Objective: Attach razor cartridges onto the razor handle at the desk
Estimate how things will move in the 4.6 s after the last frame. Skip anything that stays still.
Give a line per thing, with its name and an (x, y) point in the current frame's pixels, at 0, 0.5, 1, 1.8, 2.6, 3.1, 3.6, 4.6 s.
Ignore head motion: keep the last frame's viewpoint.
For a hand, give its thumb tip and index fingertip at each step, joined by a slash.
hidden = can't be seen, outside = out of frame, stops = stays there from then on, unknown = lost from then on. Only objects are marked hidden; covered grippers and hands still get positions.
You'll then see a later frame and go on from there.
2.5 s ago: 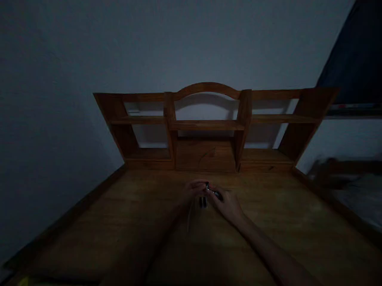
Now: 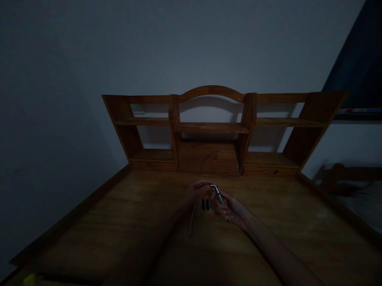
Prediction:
silver and black razor handle: (218, 195) (220, 195) (220, 195) (221, 196) (220, 196) (221, 196) (223, 194) (226, 192)
right hand: (218, 189)/(214, 199) (219, 188)/(215, 199) (220, 188)/(216, 200) (220, 188)/(214, 198) (219, 189)/(216, 200) (219, 189)/(218, 200) (222, 186)/(220, 197) (226, 184)/(222, 194)

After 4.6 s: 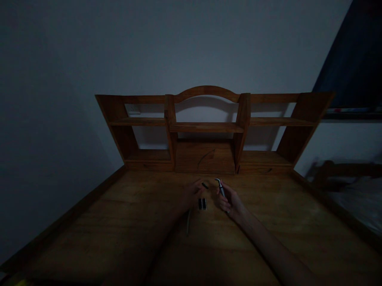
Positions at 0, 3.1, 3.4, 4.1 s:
silver and black razor handle: (221, 190) (215, 177) (219, 179) (226, 183)
left hand: (203, 189)/(207, 187) (200, 184)/(202, 182) (200, 184)/(201, 182) (190, 216)/(199, 202)
right hand: (222, 182)/(218, 192) (204, 181)/(210, 180) unknown

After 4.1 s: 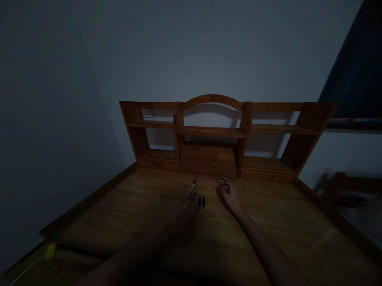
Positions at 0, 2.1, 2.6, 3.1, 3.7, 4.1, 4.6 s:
white toothbrush: (192, 189) (192, 189) (193, 187) (198, 181) (206, 171) stops
left hand: (190, 211)/(199, 200) (201, 200)/(199, 196) (191, 195)/(188, 195) unknown

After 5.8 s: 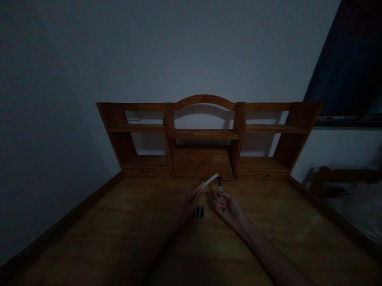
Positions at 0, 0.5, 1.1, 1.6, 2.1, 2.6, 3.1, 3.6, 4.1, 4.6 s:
silver and black razor handle: (220, 188) (219, 195) stops

